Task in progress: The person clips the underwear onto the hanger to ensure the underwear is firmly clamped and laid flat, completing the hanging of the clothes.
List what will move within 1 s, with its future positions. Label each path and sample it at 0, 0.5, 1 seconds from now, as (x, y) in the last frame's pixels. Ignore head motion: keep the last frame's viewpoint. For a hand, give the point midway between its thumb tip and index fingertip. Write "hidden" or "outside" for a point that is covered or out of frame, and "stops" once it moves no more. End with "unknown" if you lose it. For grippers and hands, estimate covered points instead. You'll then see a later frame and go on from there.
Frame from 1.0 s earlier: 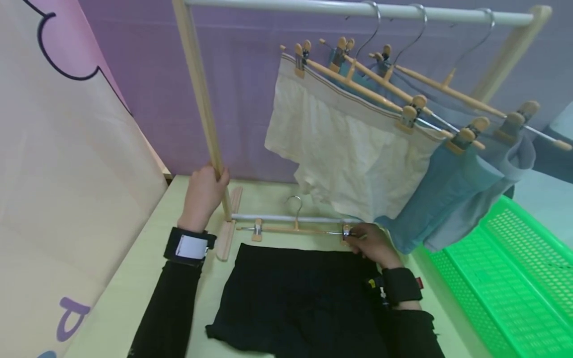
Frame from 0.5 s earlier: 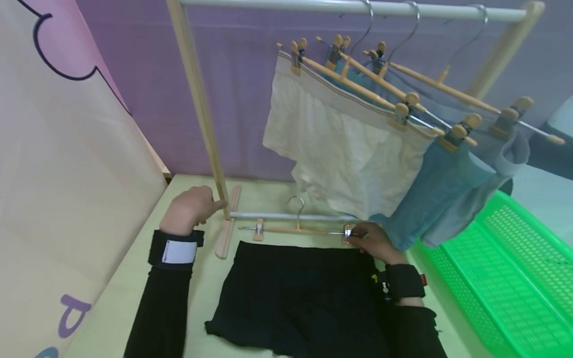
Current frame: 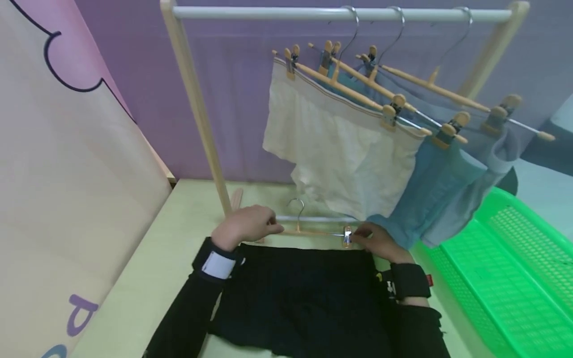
left hand: (281, 231) (355, 225) (354, 231)

